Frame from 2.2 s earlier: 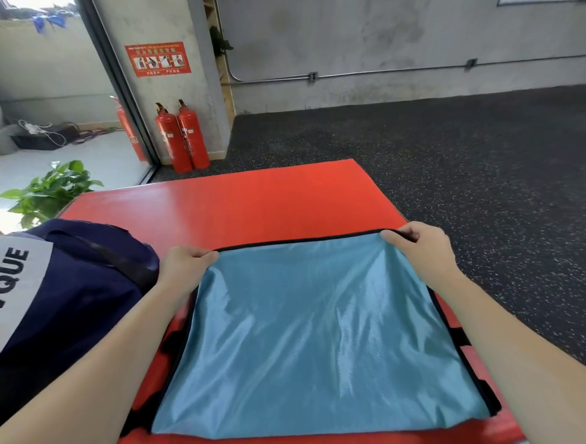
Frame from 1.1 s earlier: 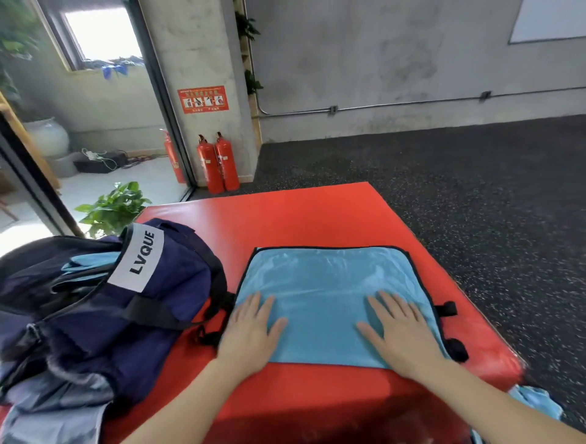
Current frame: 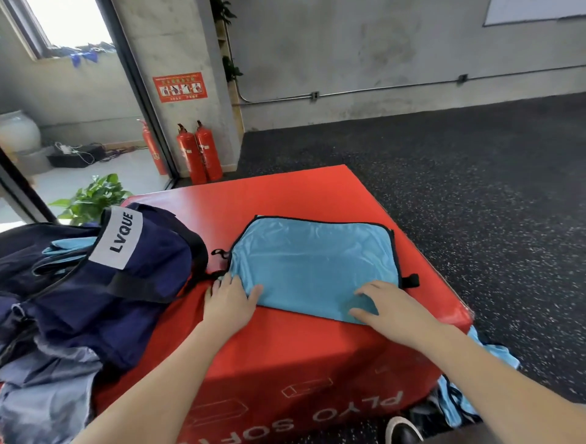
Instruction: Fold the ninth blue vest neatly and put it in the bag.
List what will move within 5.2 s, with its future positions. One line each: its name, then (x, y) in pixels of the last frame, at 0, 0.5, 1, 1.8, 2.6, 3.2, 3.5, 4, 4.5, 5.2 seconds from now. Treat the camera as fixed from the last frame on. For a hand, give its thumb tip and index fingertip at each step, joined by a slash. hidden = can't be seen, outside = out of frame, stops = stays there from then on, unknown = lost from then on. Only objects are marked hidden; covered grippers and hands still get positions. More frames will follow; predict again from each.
light blue vest with black trim: (316, 267) (321, 250) (324, 249) (299, 277) (293, 283) (294, 289) (300, 313) (304, 302) (303, 288) (303, 290)
left hand: (260, 285)/(238, 284) (262, 242)/(246, 238) (376, 318)/(357, 314) (255, 347)/(249, 342) (246, 369)/(251, 352) (243, 367)/(246, 356) (234, 344)/(232, 348) (232, 286)/(232, 290) (241, 255)/(242, 259) (246, 257)/(240, 249)
right hand: (351, 309)/(354, 290) (331, 295)/(334, 280) (373, 290)/(373, 293) (373, 300)/(370, 305) (351, 350)/(346, 315) (365, 348)/(362, 342) (363, 324)/(366, 329) (353, 274)/(351, 273) (340, 245)/(339, 243) (338, 264)/(322, 261)

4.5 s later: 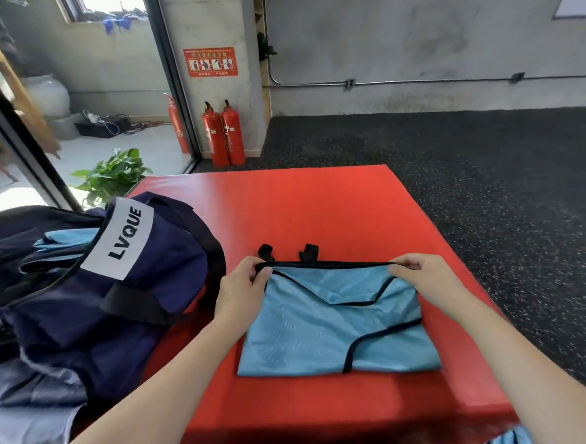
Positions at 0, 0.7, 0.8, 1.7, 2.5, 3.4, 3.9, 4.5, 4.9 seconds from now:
light blue vest with black trim: (337, 319) (335, 319) (336, 319) (335, 319) (338, 319) (317, 322) (329, 323) (326, 336) (328, 354)
left hand: (266, 268)/(267, 273) (270, 268)/(264, 258) (273, 272)/(269, 260) (274, 259)/(266, 253) (278, 261)/(274, 264) (360, 284)/(337, 259) (358, 324)/(348, 288) (295, 436)/(294, 386) (281, 427)/(286, 420)
right hand: (386, 269)/(385, 267) (382, 293)/(362, 286) (381, 290)/(368, 286) (378, 268)/(377, 270) (380, 265)/(377, 264) (365, 344)/(384, 343) (375, 368)/(390, 361) (374, 429)/(364, 384) (389, 422)/(386, 412)

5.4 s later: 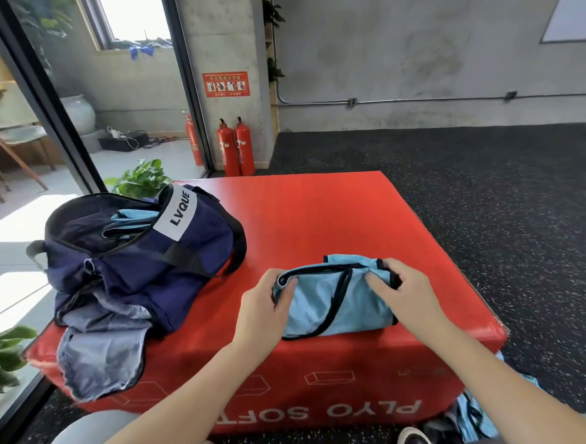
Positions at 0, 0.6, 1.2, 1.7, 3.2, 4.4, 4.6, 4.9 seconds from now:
light blue vest with black trim: (335, 298) (334, 299) (329, 300) (326, 298) (309, 266) (313, 293) (314, 296) (317, 296)
left hand: (293, 281)/(292, 285) (294, 290)/(282, 263) (284, 294)/(285, 286) (288, 291)/(294, 281) (308, 305)/(303, 303) (290, 270)/(290, 272) (282, 276)/(289, 270) (304, 286)/(308, 279)
right hand: (367, 277)/(367, 275) (346, 274)/(359, 280) (339, 267)/(352, 264) (320, 305)/(347, 318) (323, 298)/(325, 298) (331, 270)/(333, 270) stops

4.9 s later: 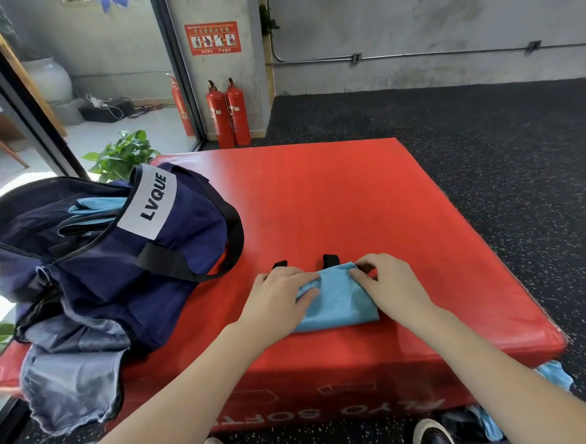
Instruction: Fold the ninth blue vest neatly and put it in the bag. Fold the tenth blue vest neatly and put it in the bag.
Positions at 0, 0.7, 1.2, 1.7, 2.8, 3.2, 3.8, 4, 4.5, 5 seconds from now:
light blue vest with black trim: (331, 298) (340, 311) (326, 319) (219, 299) outside (41, 196) (48, 205) (35, 203) (40, 220) hidden
left hand: (315, 286)/(319, 276) (321, 299)/(296, 318) (306, 301)/(313, 297) (214, 293)/(218, 270) outside (45, 203)/(27, 193) (43, 206)/(24, 202) (41, 198)/(29, 182) (293, 272)/(301, 252) outside
right hand: (350, 270)/(350, 269) (339, 300)/(346, 294) (320, 299)/(317, 290) (279, 285)/(284, 249) (44, 199)/(45, 164) (93, 208)/(106, 186) (111, 216)/(123, 199) (127, 210)/(126, 195) (351, 265)/(346, 251) outside

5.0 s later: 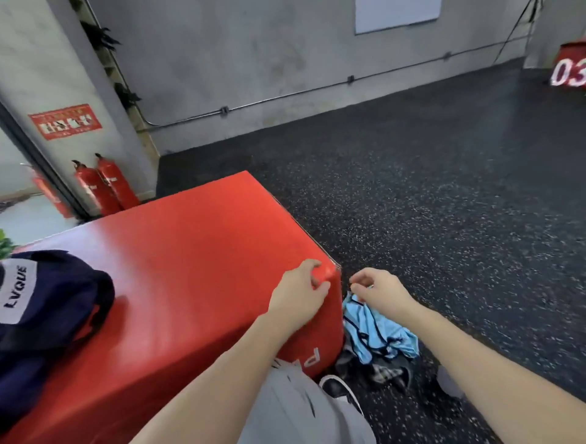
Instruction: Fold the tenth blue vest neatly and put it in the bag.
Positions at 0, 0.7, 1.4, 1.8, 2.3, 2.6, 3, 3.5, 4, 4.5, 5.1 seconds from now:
light blue vest with black trim: (377, 331) (377, 331) (378, 324) (385, 312) (381, 213) (332, 146) (211, 84) (164, 190) (209, 279) (211, 277) (202, 272)
left hand: (328, 282)/(323, 264) (377, 318)/(373, 313) (371, 320)/(366, 310) (377, 271)/(375, 260) (378, 100)/(360, 92) outside outside outside (137, 311)/(148, 299) (154, 311)/(159, 300) (120, 300)/(118, 287)
right hand: (353, 289)/(350, 286) (394, 335)/(392, 338) (389, 332)/(387, 326) (398, 260)/(399, 261) (380, 79)/(370, 74) outside outside outside/(179, 22) (229, 275)/(231, 269) (150, 329)/(161, 320) (152, 315)/(155, 315)

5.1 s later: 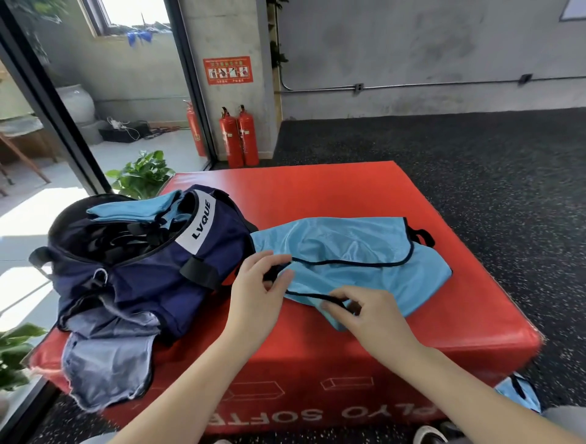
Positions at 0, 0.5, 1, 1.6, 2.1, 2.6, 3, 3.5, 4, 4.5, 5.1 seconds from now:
light blue vest with black trim: (350, 265) (349, 266) (343, 264) (342, 265) (338, 263) (347, 281) (341, 276) (341, 279) (347, 279) (350, 282) (356, 285)
left hand: (291, 273)/(294, 259) (323, 310)/(329, 303) (291, 292)/(292, 276) (294, 290)/(300, 288) (265, 279)/(274, 274) (271, 341)/(275, 325) (290, 284)/(298, 277) (286, 266)/(295, 256) (266, 255)/(278, 247) (259, 272)/(271, 264) (279, 329)/(286, 323)
right hand: (321, 306)/(324, 307) (325, 311)/(324, 309) (336, 304)/(333, 298) (353, 296)/(350, 290) (432, 273)/(425, 262) (442, 335)/(432, 331) (383, 280)/(376, 278) (368, 272)/(362, 258) (392, 263)/(381, 260) (440, 271)/(430, 265) (444, 338)/(437, 327)

